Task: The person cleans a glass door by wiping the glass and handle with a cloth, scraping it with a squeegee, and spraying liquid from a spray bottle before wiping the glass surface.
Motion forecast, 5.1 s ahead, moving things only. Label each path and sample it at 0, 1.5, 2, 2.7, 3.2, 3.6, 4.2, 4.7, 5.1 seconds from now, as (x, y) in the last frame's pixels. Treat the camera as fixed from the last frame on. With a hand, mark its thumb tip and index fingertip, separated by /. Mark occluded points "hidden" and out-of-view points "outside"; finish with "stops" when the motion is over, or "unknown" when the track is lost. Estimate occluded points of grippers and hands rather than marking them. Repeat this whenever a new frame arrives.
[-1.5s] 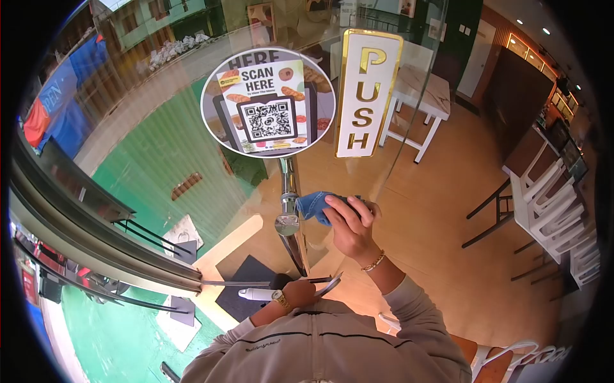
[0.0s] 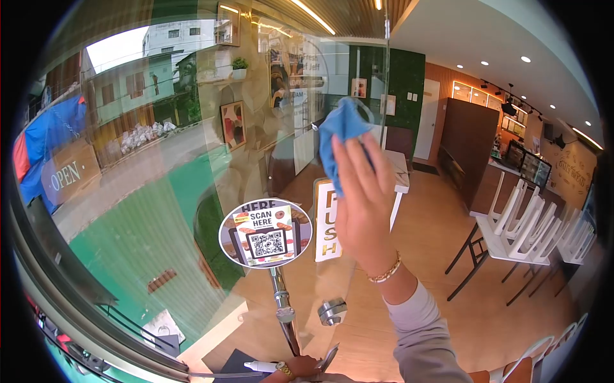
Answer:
blue cleaning cloth: (342, 129) (307, 301) (325, 254) (276, 298) (282, 312) (303, 339) (338, 338) (346, 340) (334, 342)
white squeegee: (317, 365) (317, 366) (321, 363) (324, 367) (321, 367) (308, 370) (298, 366) (289, 373) outside
left hand: (323, 371)/(310, 369) (316, 374)/(303, 372) (321, 371)/(308, 370) (322, 376)/(311, 374) (319, 375)/(308, 374) (307, 381)/(295, 379) (297, 379)/(286, 377) (286, 382)/(275, 379) outside
right hand: (342, 185)/(334, 154) (308, 316)/(300, 308) (321, 283)/(315, 269) (294, 306)/(288, 303) (295, 326)/(292, 319) (319, 343)/(312, 339) (336, 337)/(336, 331) (345, 340)/(342, 338) (340, 338)/(336, 335)

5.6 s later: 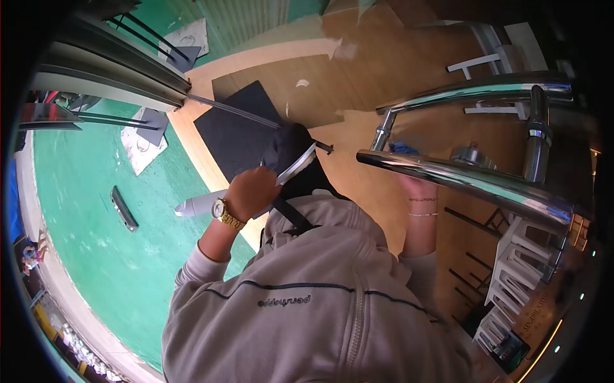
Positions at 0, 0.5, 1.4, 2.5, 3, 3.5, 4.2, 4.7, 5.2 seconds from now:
blue cleaning cloth: (403, 149) (419, 175) (530, 275) (489, 266) (357, 172) (479, 284) (548, 275) (554, 324) (546, 301)
white squeegee: (290, 172) (314, 162) (427, 337) (335, 266) (419, 301) (456, 343) (516, 306) hidden hidden
left hand: (277, 188)/(266, 185) (299, 179)/(286, 168) (391, 378)/(419, 350) (322, 339)/(359, 201) (402, 367)/(429, 227) outside/(474, 308) (509, 351)/(547, 313) (519, 354)/(564, 315) (504, 332)/(558, 314)
right hand: (429, 150)/(412, 138) (429, 167)/(426, 159) (516, 288)/(538, 275) (488, 258)/(495, 265) (357, 184)/(358, 178) (478, 281)/(490, 286) (451, 312)/(504, 279) unknown

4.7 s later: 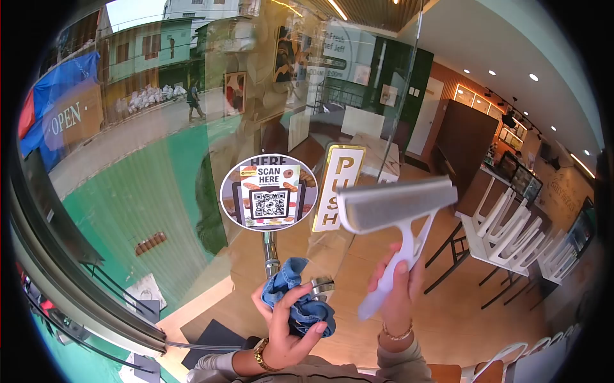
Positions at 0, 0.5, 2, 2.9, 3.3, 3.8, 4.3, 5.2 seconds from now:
blue cleaning cloth: (297, 301) (291, 301) (353, 269) (321, 322) (335, 314) (360, 326) (329, 321) (369, 274)
white squeegee: (403, 215) (382, 104) (355, 319) (366, 190) (392, 272) (420, 262) (391, 187) (367, 307)
left hand: (328, 326)/(307, 291) (312, 328)/(292, 297) (346, 273)/(357, 267) (321, 309)/(336, 308) (335, 297)/(347, 293) (360, 319)/(376, 313) (327, 312)/(341, 308) (361, 283)/(367, 281)
right hand: (403, 259)/(394, 243) (384, 153)/(387, 150) (372, 335)/(368, 332) (367, 223)/(391, 208) (401, 290)/(406, 295) (423, 290)/(435, 278) (397, 237)/(423, 208) (380, 313)/(382, 326)

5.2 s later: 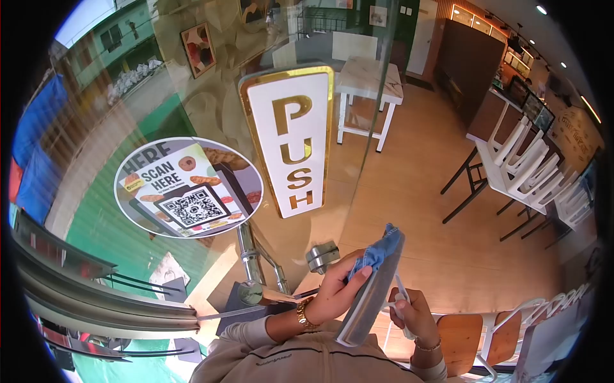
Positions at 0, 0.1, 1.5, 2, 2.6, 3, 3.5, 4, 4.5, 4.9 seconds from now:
blue cleaning cloth: (377, 254) (364, 275) (309, 302) (321, 312) (320, 309) (321, 309) (322, 319) (332, 334) (320, 331) (321, 317)
white squeegee: (378, 290) (406, 256) (399, 224) (487, 94) (460, 151) (412, 213) (376, 271) (426, 262) (285, 252) (318, 240)
left hand: (367, 269)/(376, 261) (356, 287)/(368, 279) (298, 317)/(305, 282) (313, 324)/(326, 307) (312, 320)/(329, 297) (310, 321)/(329, 295) (313, 301)/(332, 290) (326, 321)/(351, 314) (320, 313)/(337, 309) (320, 304)/(337, 302)
right hand: (394, 301)/(397, 312) (428, 269)/(418, 281) (405, 257)/(411, 249) (505, 167)/(510, 148) (470, 200)/(481, 192) (414, 253)/(433, 243) (385, 293)/(395, 286) (414, 296)/(426, 288) (310, 304)/(325, 284) (323, 285)/(349, 266)

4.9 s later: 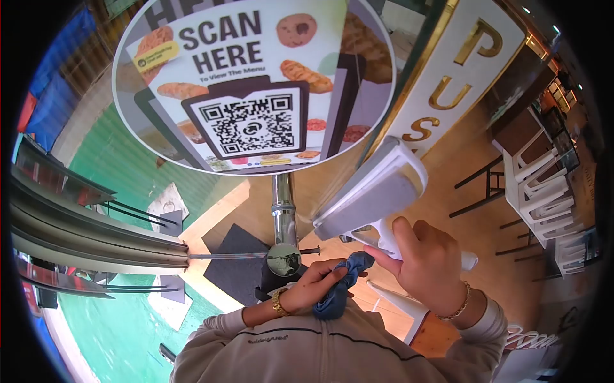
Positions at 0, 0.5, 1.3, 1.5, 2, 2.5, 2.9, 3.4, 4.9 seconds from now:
blue cleaning cloth: (342, 284) (345, 279) (400, 236) (377, 272) (334, 292) (338, 278) (346, 267) (363, 272) hidden
white squeegee: (374, 198) (396, 195) (387, 281) (432, 250) (331, 212) (353, 203) (384, 201) (416, 227) (336, 229)
left hand: (345, 270)/(361, 271) (347, 266)/(360, 267) (392, 238)/(404, 243) (373, 250)/(389, 253) (340, 258)/(350, 258) (340, 245)/(352, 251) (348, 243)/(361, 249) (368, 252)/(378, 258) (359, 259)/(366, 253)
right hand: (367, 252)/(401, 236) (389, 235)/(415, 219) (400, 300)/(395, 302) (435, 270)/(434, 275) (328, 258)/(352, 243) (342, 245)/(368, 228) (366, 232)/(388, 227) (425, 237)/(416, 257) (347, 264)/(375, 252)

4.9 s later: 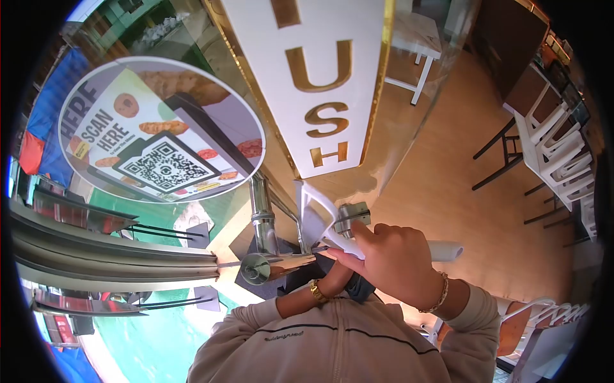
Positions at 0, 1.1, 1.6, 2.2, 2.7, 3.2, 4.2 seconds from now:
blue cleaning cloth: hidden (371, 268) (371, 253) (355, 258) (340, 290) (342, 288) (340, 277)
white squeegee: (321, 222) (380, 198) (411, 259) (443, 234) (303, 242) (290, 235) (330, 219)
left hand: (363, 248)/(372, 241) (374, 242)/(385, 248) (367, 231)/(384, 233) (349, 238)/(367, 241) (348, 263)/(353, 257) (349, 260)/(354, 253) (344, 251)/(353, 260)
right hand: (336, 256)/(367, 241) (381, 215)/(391, 240) (419, 270)/(419, 290) (426, 257)/(432, 266) (332, 257)/(338, 243) (319, 244)/(321, 236) (344, 243)/(361, 229)

